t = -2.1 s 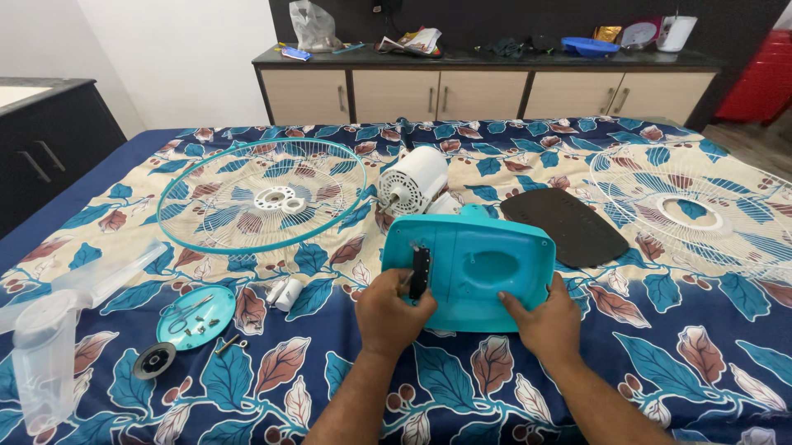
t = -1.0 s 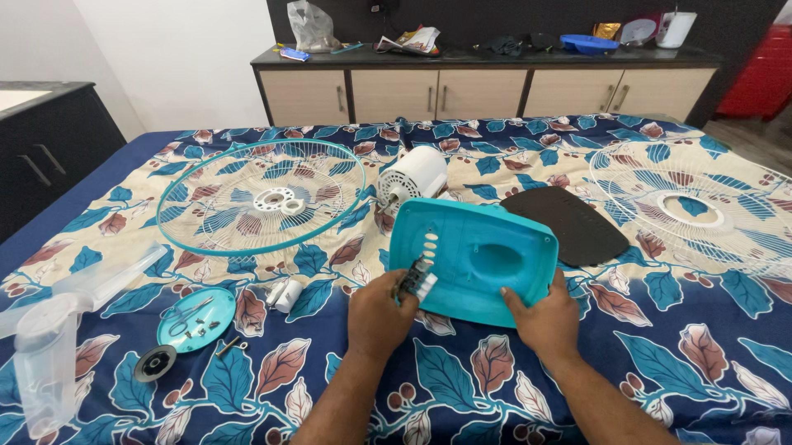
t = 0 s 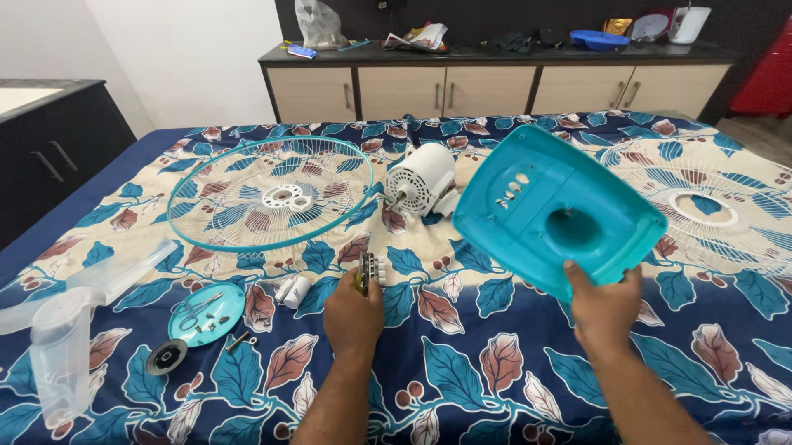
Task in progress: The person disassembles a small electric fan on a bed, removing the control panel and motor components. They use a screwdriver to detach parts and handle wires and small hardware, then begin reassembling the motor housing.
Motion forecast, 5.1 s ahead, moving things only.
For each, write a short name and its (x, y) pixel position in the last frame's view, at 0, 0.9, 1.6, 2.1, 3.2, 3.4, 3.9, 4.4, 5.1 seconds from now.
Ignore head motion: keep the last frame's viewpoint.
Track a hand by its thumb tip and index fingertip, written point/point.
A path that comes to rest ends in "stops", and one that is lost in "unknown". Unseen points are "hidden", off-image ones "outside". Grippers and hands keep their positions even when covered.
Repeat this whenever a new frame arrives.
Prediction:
teal plastic fan base: (559, 213) (562, 195) stops
black switch block with white buttons: (371, 268) (369, 269) (370, 268) (372, 268) (336, 262) (276, 273) (237, 283) (256, 277) (139, 331)
yellow-handled screwdriver: (361, 277) (359, 279) (359, 277) (359, 277) (299, 286) (245, 300) (212, 309) (229, 303) (369, 286)
white motor cable: hidden (547, 251) (509, 242) (443, 276) (451, 273) (573, 281) (573, 281) (573, 281) (463, 286)
left hand: (373, 279)/(359, 268) (375, 279)/(364, 277) (375, 280)/(363, 279) (377, 281)/(363, 278) (316, 273)/(317, 266) (256, 284)/(255, 277) (220, 295)/(217, 299) (242, 293)/(230, 282) (382, 288)/(374, 278)
right hand: (566, 263)/(604, 245) (590, 234)/(634, 234) (503, 280)/(513, 258) (451, 328)/(442, 306) (436, 331)/(445, 302) (388, 382)/(389, 354) (358, 376)/(360, 359) (364, 385)/(364, 369) (447, 257)/(457, 252)

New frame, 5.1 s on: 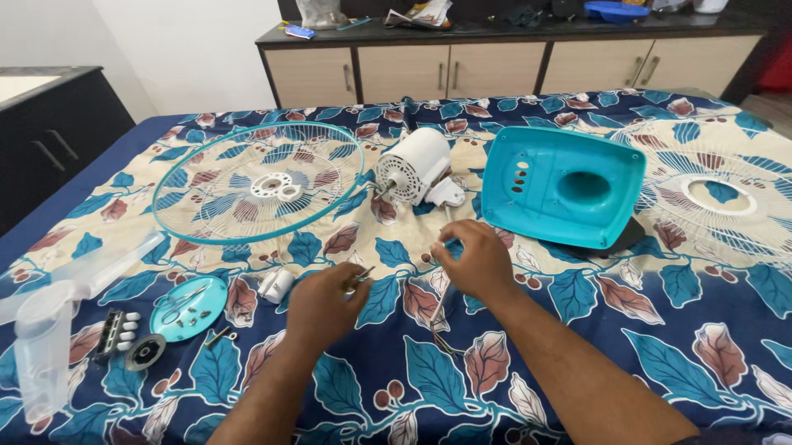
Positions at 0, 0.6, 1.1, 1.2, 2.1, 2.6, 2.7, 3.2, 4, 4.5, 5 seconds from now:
teal plastic fan base: (563, 187) (563, 187) (563, 187) (563, 187) (643, 163) (613, 164) (607, 164) (567, 181) (565, 182) (596, 176) (605, 176)
yellow-handled screwdriver: (356, 281) (439, 277) (384, 279) (383, 283) (384, 286) (386, 284) (385, 285) (385, 284) (385, 284) (386, 283) (281, 249)
white motor cable: (445, 279) (449, 263) (404, 256) (405, 256) (409, 259) (409, 259) (409, 258) (409, 257) (406, 260) (407, 260) (400, 280)
left hand: (369, 282)/(362, 273) (444, 292)/(439, 280) (395, 284)/(389, 271) (393, 290)/(384, 280) (396, 289)/(386, 279) (397, 290)/(387, 280) (398, 290)/(387, 280) (395, 289)/(386, 280) (395, 291)/(386, 281) (395, 291)/(385, 283) (304, 244)/(255, 232)
right hand: (435, 248)/(446, 242) (455, 242)/(457, 236) (454, 254)/(461, 241) (455, 247)/(463, 233) (660, 225)/(654, 220) (633, 220)/(633, 211) (627, 221)/(631, 213) (551, 225)/(616, 184) (519, 240)/(529, 208) (517, 245)/(527, 219) (498, 260)/(507, 245)

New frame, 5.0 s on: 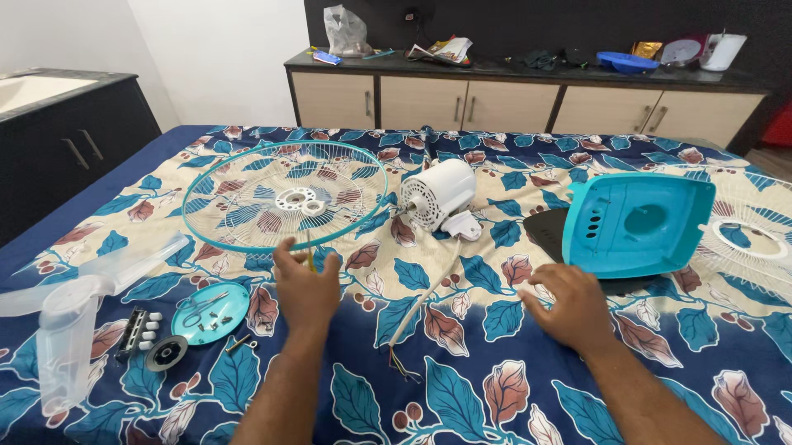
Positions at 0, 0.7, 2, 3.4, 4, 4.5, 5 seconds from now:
yellow-handled screwdriver: (311, 260) hidden (258, 334) (256, 346) (258, 287) (278, 274) (433, 359)
teal-rimmed fan grille: (288, 197) (292, 198) (423, 276) (408, 272) (281, 192) (274, 196) (275, 196)
white plastic ring nut: (312, 206) (312, 206) (430, 346) (348, 317) (268, 233) (277, 233) (278, 234)
left hand: (333, 257)/(288, 240) (274, 241)/(279, 251) (288, 315)/(296, 311) (284, 341)/(308, 331) (242, 245)/(245, 254) (263, 236)/(268, 245) (419, 298)/(440, 304)
right hand: (523, 297)/(533, 283) (518, 312)/(524, 299) (560, 301)/(526, 274) (589, 298)/(525, 272) (549, 290)/(513, 289) (540, 296)/(511, 293) (488, 349)/(482, 325)

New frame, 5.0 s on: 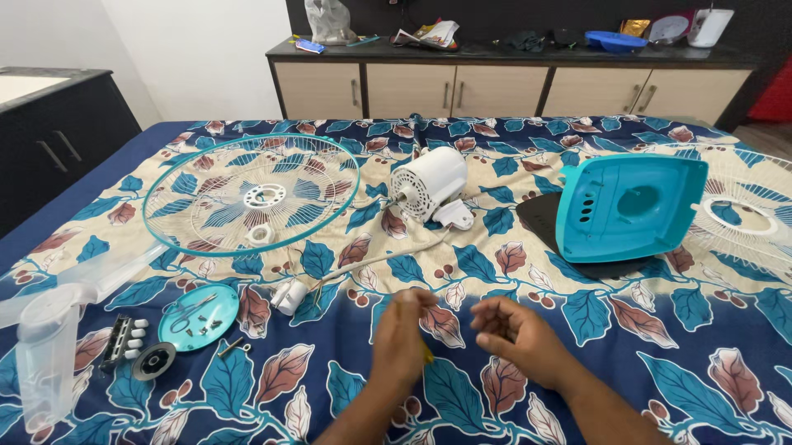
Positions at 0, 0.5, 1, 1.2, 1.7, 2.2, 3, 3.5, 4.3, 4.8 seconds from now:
yellow-handled screwdriver: (426, 352) (486, 336) (491, 287) (490, 292) (485, 298) (479, 313) (502, 286) (527, 286) (512, 324) (502, 310)
white fan motor: (428, 183) (428, 183) (428, 183) (428, 183) (428, 183) (428, 183) (428, 183) (428, 183) (389, 186) (393, 190)
white motor cable: (376, 258) (376, 258) (376, 258) (390, 263) (405, 276) (461, 280) (496, 270) (515, 269) (498, 287) (490, 279)
left hand: (409, 292)/(430, 296) (445, 316)/(427, 284) (388, 301)/(354, 261) (384, 297)/(352, 264) (376, 293)/(377, 283) (426, 330)/(442, 314) (432, 314)/(428, 307) (420, 299)/(410, 295) (360, 206)/(355, 234) (378, 210)/(388, 219)
right hand: (481, 339)/(474, 315) (496, 349)/(487, 352) (492, 297)/(493, 291) (478, 298)/(492, 294) (472, 305)/(487, 300) (470, 313)/(482, 298) (490, 283)/(498, 279) (504, 276)/(506, 275) (486, 315)/(491, 312) (478, 300)/(484, 308)

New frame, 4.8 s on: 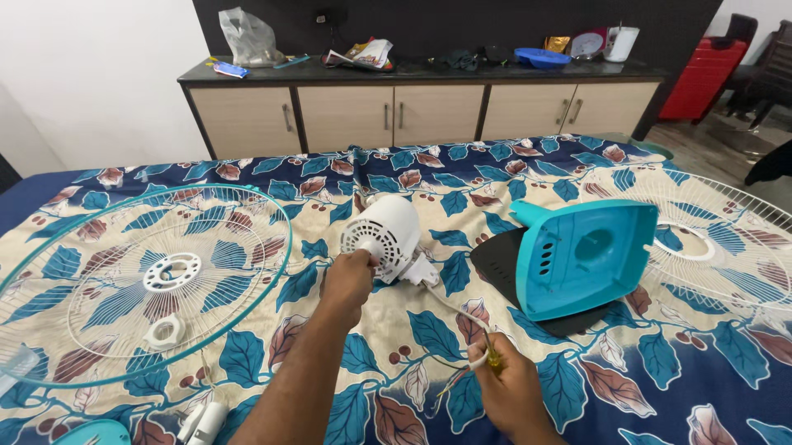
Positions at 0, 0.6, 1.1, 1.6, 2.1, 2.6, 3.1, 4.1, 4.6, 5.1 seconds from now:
yellow-handled screwdriver: (494, 358) (503, 322) (542, 314) (537, 316) (539, 313) (540, 310) (571, 336) (625, 350) (469, 361) (407, 389)
white fan motor: (380, 237) (411, 242) (420, 268) (404, 285) (412, 284) stops
white motor cable: (480, 326) (485, 309) (537, 284) (531, 283) (523, 306) (516, 307) (539, 307) (570, 326) (568, 334) (568, 334)
left hand: (365, 256)/(376, 265) (402, 269)/(415, 271) (413, 315)/(426, 319) (412, 332)/(423, 332) (399, 349)/(388, 333) (319, 375)/(310, 368) (319, 382)/(311, 369) (347, 391)/(332, 360) (381, 411)/(350, 353) (377, 413)/(350, 355)
right hand: (469, 349)/(476, 356) (482, 311)/(481, 317) (530, 297)/(540, 286) (520, 303)/(544, 282) (526, 313)/(535, 298) (524, 314)/(534, 297) (556, 349)/(562, 322) (630, 363)/(615, 347) (460, 380)/(459, 354) (421, 400)/(412, 384)

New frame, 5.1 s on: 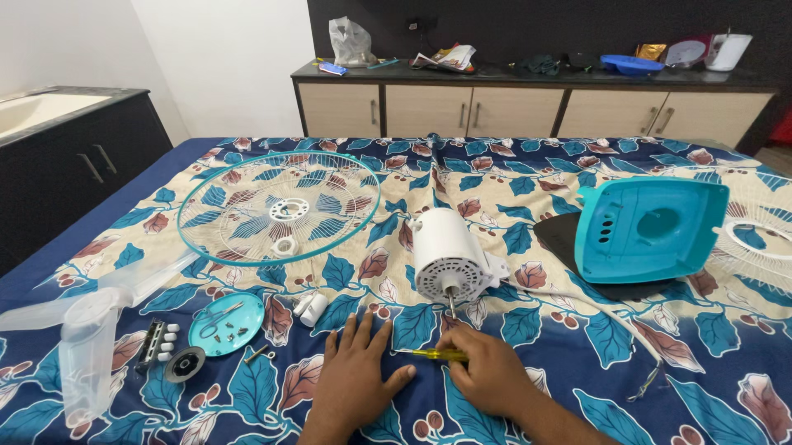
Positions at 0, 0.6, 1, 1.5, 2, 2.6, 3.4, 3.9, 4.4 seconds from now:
yellow-handled screwdriver: (439, 355) (383, 337) (320, 347) stops
left hand: (411, 372)/(387, 319) (357, 354)/(355, 344) (289, 365)/(280, 349) (248, 334)/(247, 324) (238, 330)/(242, 328) (180, 289)/(193, 294) (208, 341)/(197, 333) (207, 334)/(209, 333) (217, 337)/(224, 333)
right hand: (454, 364)/(445, 348) (438, 368)/(436, 329) (441, 365)/(444, 347) stops

